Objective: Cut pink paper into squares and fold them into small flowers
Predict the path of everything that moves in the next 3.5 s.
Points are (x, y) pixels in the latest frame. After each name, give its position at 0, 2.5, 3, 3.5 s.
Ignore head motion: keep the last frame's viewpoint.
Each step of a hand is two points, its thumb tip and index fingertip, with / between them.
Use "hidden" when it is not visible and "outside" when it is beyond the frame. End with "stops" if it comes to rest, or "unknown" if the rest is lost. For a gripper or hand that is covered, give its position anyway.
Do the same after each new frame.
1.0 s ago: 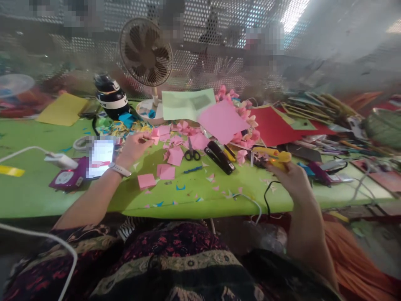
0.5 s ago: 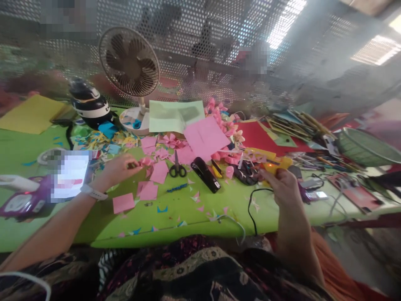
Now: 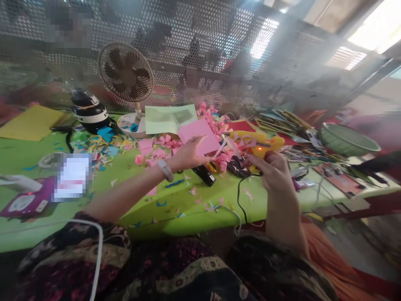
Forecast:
yellow hot glue gun: (261, 146) hidden (243, 141) (247, 159)

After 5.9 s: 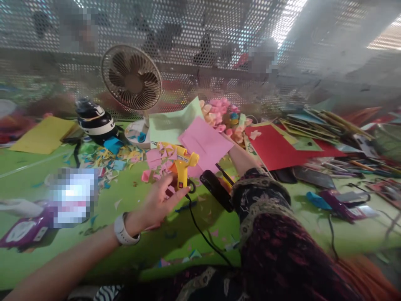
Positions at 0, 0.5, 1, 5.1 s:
yellow hot glue gun: (182, 162) (187, 165) (193, 171) (184, 179)
left hand: (189, 188)/(184, 186) (194, 194)/(189, 189) (196, 206)/(192, 196) (190, 207)/(184, 202)

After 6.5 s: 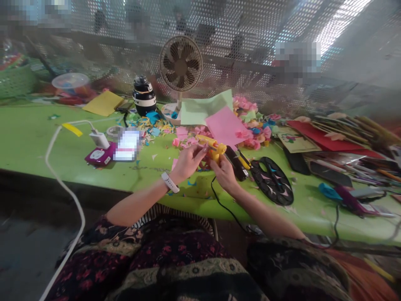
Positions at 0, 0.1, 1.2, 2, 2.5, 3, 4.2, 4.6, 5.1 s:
yellow hot glue gun: (212, 148) (212, 148) (208, 153) (207, 155) (212, 152) (216, 146) (215, 138) stops
left hand: (211, 148)/(205, 155) (210, 146)/(205, 153) (197, 146)/(196, 154) (197, 151)/(196, 158) (177, 155)/(177, 161) (87, 179)/(104, 168) (188, 147)/(185, 148) (194, 156)/(195, 153) (197, 153)/(202, 148)
right hand: (208, 160)/(210, 158) (207, 160)/(209, 158) (205, 163)/(210, 164) (205, 166)/(207, 162) (208, 162)/(210, 161) (207, 158)/(214, 158) (206, 149)/(207, 152) (198, 151)/(203, 148) (206, 145)/(206, 148)

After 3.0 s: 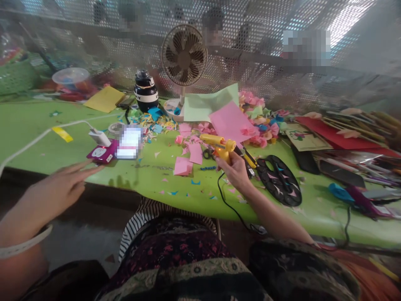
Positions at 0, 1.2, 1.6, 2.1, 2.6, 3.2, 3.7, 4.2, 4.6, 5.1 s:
yellow hot glue gun: (221, 145) (220, 136) (217, 133) (219, 135) (229, 132) (222, 138) (217, 141) stops
left hand: (89, 178)/(106, 167) (191, 145)/(189, 146) (198, 155)/(199, 151) (201, 151)/(206, 147) (169, 183)/(172, 176) (175, 145)/(174, 137) (178, 143)/(178, 139) (179, 144)/(180, 144) (184, 139)/(182, 140) (179, 134)/(182, 134)
right hand: (212, 157)/(218, 157) (211, 147)/(212, 150) (202, 149)/(207, 147) (210, 143)/(210, 146) (218, 140)/(224, 149) (210, 147)/(218, 152) (206, 150)/(213, 153) (201, 154)/(209, 155) (203, 152)/(210, 155) (205, 151)/(212, 155)

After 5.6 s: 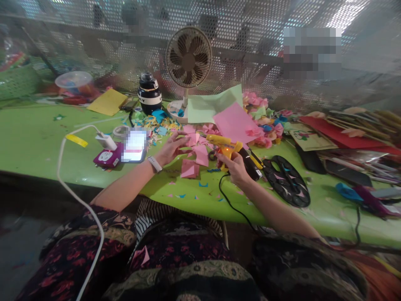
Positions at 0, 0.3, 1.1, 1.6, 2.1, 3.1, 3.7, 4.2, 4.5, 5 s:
yellow hot glue gun: (226, 145) (233, 141) (269, 133) (235, 141) (229, 150) (224, 152) (225, 152) (224, 152) (223, 152) (221, 156)
left hand: (190, 139)/(185, 136) (189, 142)/(186, 136) (194, 149)/(191, 147) (194, 144)/(193, 144) (196, 146)/(192, 147) (198, 148)/(195, 148) (198, 147)/(193, 148) (198, 147)/(195, 148) (198, 146)/(195, 148) (193, 143)/(191, 144)
right hand: (216, 153)/(218, 158) (222, 150)/(225, 154) (252, 138)/(248, 140) (223, 152)/(225, 152) (216, 157)/(220, 158) (210, 160)/(215, 158) (211, 159)/(215, 157) (211, 159)/(213, 157) (211, 159)/(213, 156) (212, 162)/(214, 161)

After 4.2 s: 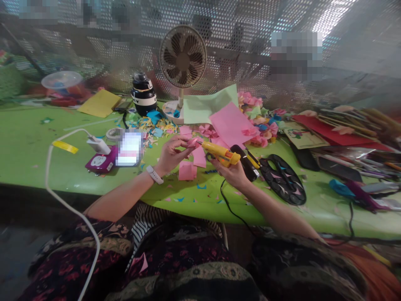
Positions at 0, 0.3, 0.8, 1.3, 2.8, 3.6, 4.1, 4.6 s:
yellow hot glue gun: (222, 154) (221, 154) (219, 157) hidden (282, 179) stops
small folded pink paper flower: (195, 142) (195, 143) (192, 141) (186, 140) (187, 134) (159, 110) (160, 111) (166, 116)
left hand: (195, 149)/(192, 150) (195, 148)/(192, 150) (190, 144)/(188, 146) (188, 141)/(185, 144) (186, 137)/(183, 139) (158, 115)/(157, 116) (158, 115)/(159, 116) unknown

